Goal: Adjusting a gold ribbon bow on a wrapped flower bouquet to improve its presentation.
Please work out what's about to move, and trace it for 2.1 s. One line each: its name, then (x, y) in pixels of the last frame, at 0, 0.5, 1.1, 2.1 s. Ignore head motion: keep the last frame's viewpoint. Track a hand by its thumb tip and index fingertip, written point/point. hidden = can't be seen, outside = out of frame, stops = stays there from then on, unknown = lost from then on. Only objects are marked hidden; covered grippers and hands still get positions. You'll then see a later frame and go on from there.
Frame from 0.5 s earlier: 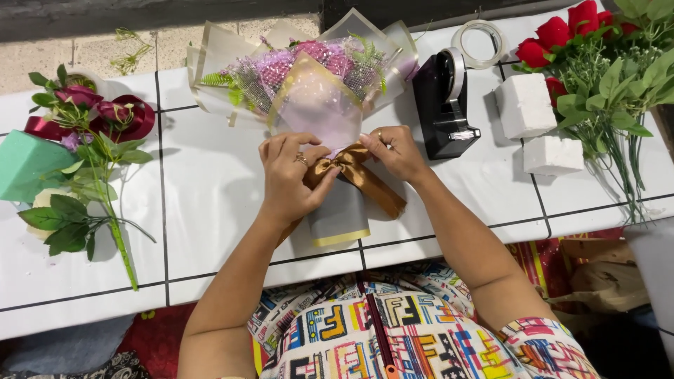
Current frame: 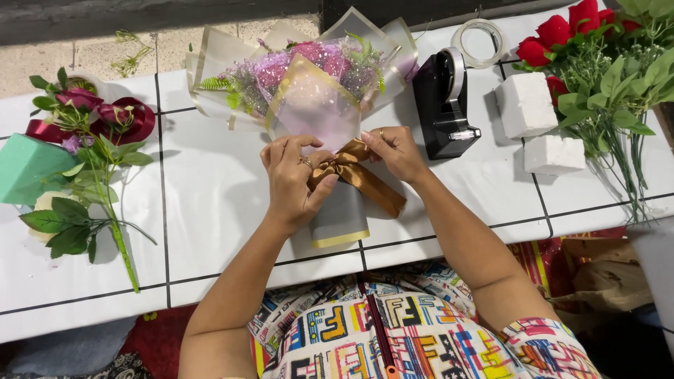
left hand: (339, 174)/(330, 161) (332, 166)/(330, 162) (331, 168)/(328, 167) (274, 130)/(273, 146)
right hand: (363, 131)/(366, 160) (360, 146)/(367, 158) (360, 146)/(366, 158) (364, 130)/(368, 157)

